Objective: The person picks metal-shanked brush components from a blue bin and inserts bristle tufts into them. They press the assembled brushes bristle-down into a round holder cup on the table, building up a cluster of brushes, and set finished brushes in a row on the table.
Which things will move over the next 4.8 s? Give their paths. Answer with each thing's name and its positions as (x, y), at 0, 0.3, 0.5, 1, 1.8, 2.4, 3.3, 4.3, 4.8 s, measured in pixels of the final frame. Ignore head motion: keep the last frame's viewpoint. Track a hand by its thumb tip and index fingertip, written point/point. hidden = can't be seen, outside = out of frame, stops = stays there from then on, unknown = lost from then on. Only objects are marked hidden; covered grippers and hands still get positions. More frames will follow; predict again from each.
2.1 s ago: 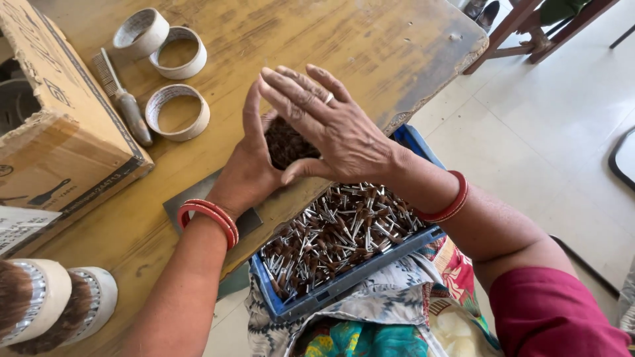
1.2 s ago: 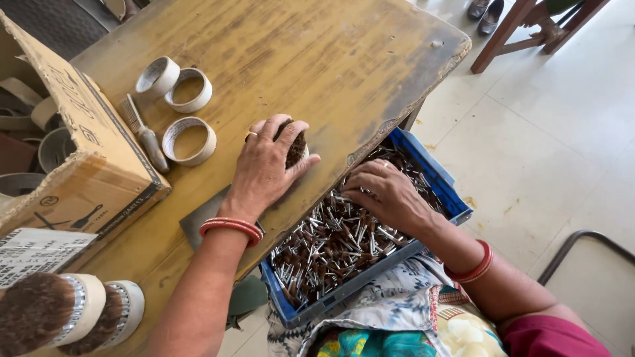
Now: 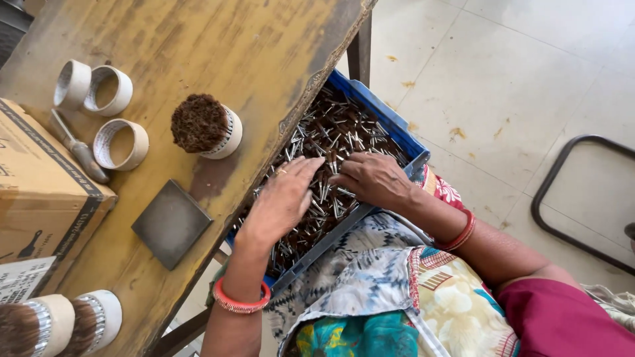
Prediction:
blue bin of brush components: (322, 183) (314, 184) (319, 181) (326, 164) (317, 172) stops
handful of metal-shanked brushes: hidden hidden hidden (342, 165) (311, 164) (320, 164) (303, 164) (304, 159) (304, 157)
left hand: (310, 192)/(320, 157) (316, 182)/(333, 152) (316, 168)/(325, 152) (347, 171)/(339, 154) (318, 151)/(323, 152) (337, 167)/(337, 154) (314, 155)/(313, 153) (306, 143)/(318, 141) (325, 157)/(320, 139)
right hand: (336, 185)/(345, 177) (347, 229)/(350, 206) (346, 210)/(352, 203) (360, 203)/(366, 196) (327, 144)/(320, 137) (325, 159)/(318, 153) (316, 161)/(303, 156) (320, 159)/(311, 151) (309, 185)/(291, 133)

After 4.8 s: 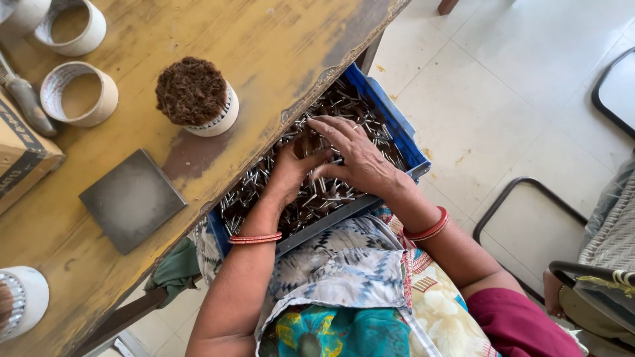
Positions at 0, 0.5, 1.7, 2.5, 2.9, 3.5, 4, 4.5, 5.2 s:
left hand: (330, 155)/(327, 135) (315, 148)/(312, 142) (334, 163)/(331, 140) (307, 133)/(318, 132) (321, 142)/(329, 141) (318, 140)/(324, 139) (314, 139)/(318, 132) (318, 146)/(317, 133) (335, 159)/(330, 135)
right hand: (313, 185)/(305, 125) (322, 149)/(322, 143) (316, 186)/(299, 134) (325, 179)/(303, 177) (337, 138)/(335, 132) (348, 136)/(340, 125) (328, 158)/(320, 142) (320, 176)/(317, 146) (319, 190)/(306, 127)

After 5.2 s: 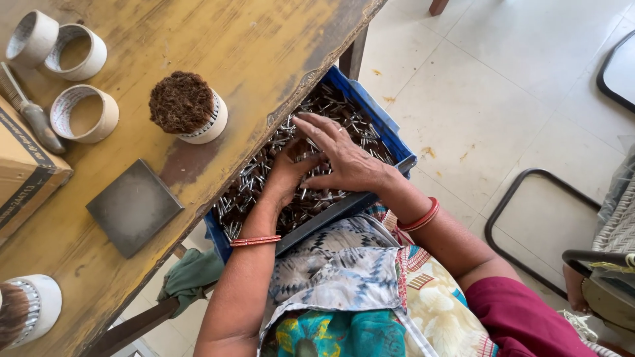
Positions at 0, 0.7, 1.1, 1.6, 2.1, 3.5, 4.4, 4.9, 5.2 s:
handful of metal-shanked brushes: (303, 155) (298, 150) (306, 156) (301, 161) (322, 157) (300, 155) stops
left hand: (323, 160)/(318, 137) (309, 144)/(307, 134) (317, 151)/(318, 138) (324, 167)/(322, 142) (332, 165)/(316, 120) (308, 145)/(315, 143) (314, 149)/(316, 143) (320, 156)/(319, 147) (308, 142)/(311, 135)
right hand: (307, 188)/(289, 128) (322, 144)/(307, 136) (320, 141)/(314, 137) (312, 182)/(286, 140) (314, 148)/(312, 141) (311, 160)/(310, 149) (322, 149)/(319, 140) (315, 157)/(310, 146) (318, 151)/(320, 140)

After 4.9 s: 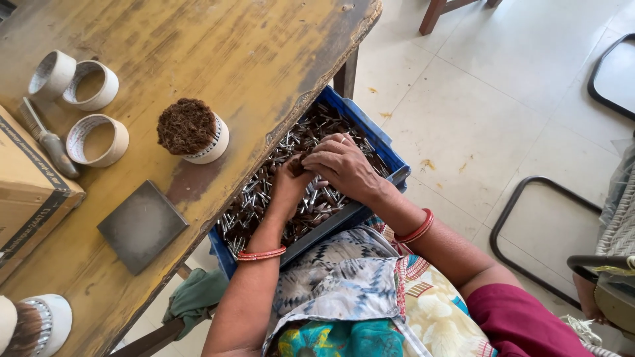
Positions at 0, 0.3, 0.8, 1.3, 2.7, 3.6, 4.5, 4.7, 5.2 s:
tape ring packed with brown brushes: (192, 131) (192, 131) (192, 131) (192, 131) (192, 131) (192, 131) (178, 117) (179, 114) (171, 118)
handful of metal-shanked brushes: (300, 167) (297, 169) (296, 171) (297, 171) (296, 157) (307, 173) (244, 78) stops
left hand: (317, 168)/(317, 159) (305, 155)/(307, 149) (317, 174)/(316, 154) (286, 154)/(299, 150) (314, 162)/(305, 148) (299, 169)/(300, 153) (206, 151)/(121, 70) (202, 147)/(121, 67) (198, 146)/(126, 69)
right hand: (311, 168)/(305, 158) (313, 163)/(315, 152) (303, 203)/(285, 155) (303, 198)/(291, 194) (322, 171)/(311, 140) (318, 168)/(314, 163) (266, 159)/(261, 153) (206, 145)/(195, 139) (196, 138)/(175, 132)

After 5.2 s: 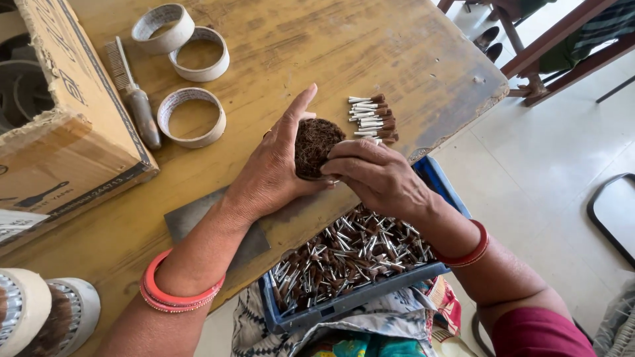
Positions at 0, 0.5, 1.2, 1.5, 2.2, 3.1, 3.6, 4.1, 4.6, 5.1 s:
small bunch of a few brushes: hidden hidden hidden hidden hidden (371, 170) (364, 175) (358, 176) (359, 174) (338, 158)
left hand: (333, 189)/(309, 88) (344, 198)/(320, 92) (347, 183)/(292, 80) (332, 178)/(276, 85) (344, 179)/(283, 83) (322, 151)/(278, 90) (319, 148)/(277, 91) (308, 143)/(273, 92) (312, 148)/(280, 89) (324, 159)/(318, 148)
right hand: (338, 182)/(326, 172) (343, 183)/(328, 172) (320, 212)/(322, 113) (387, 109)/(347, 86) (328, 196)/(328, 109) (381, 155)/(377, 146) (369, 164)/(364, 153) (366, 181)/(368, 172) (377, 176)/(368, 164) (346, 164)/(349, 151)

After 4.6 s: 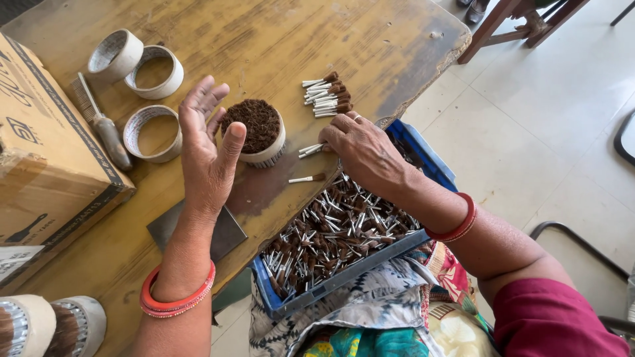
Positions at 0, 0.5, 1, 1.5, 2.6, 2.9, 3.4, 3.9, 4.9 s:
tape ring packed with brown brushes: (254, 132) (254, 132) (254, 132) (260, 127) (271, 138) (267, 134) (257, 132) (251, 128) (269, 138)
small bunch of a few brushes: (316, 149) (275, 135) (309, 144) (301, 146) (277, 154) hidden hidden hidden hidden
left hand: (241, 129)/(209, 82) (264, 139)/(256, 130) (241, 125)/(222, 89) (291, 157)/(233, 87) (297, 170)/(263, 100) (295, 159)/(246, 94) (292, 155)/(221, 84) (286, 156)/(194, 85) (296, 171)/(221, 85)
right hand: (333, 147)/(322, 137) (281, 139)/(283, 126) (311, 140)/(307, 141) (308, 139)/(293, 140) (281, 151)/(272, 150) (300, 165)/(302, 155) (270, 176)/(257, 86) (283, 143)/(270, 73) (300, 130)/(301, 122)

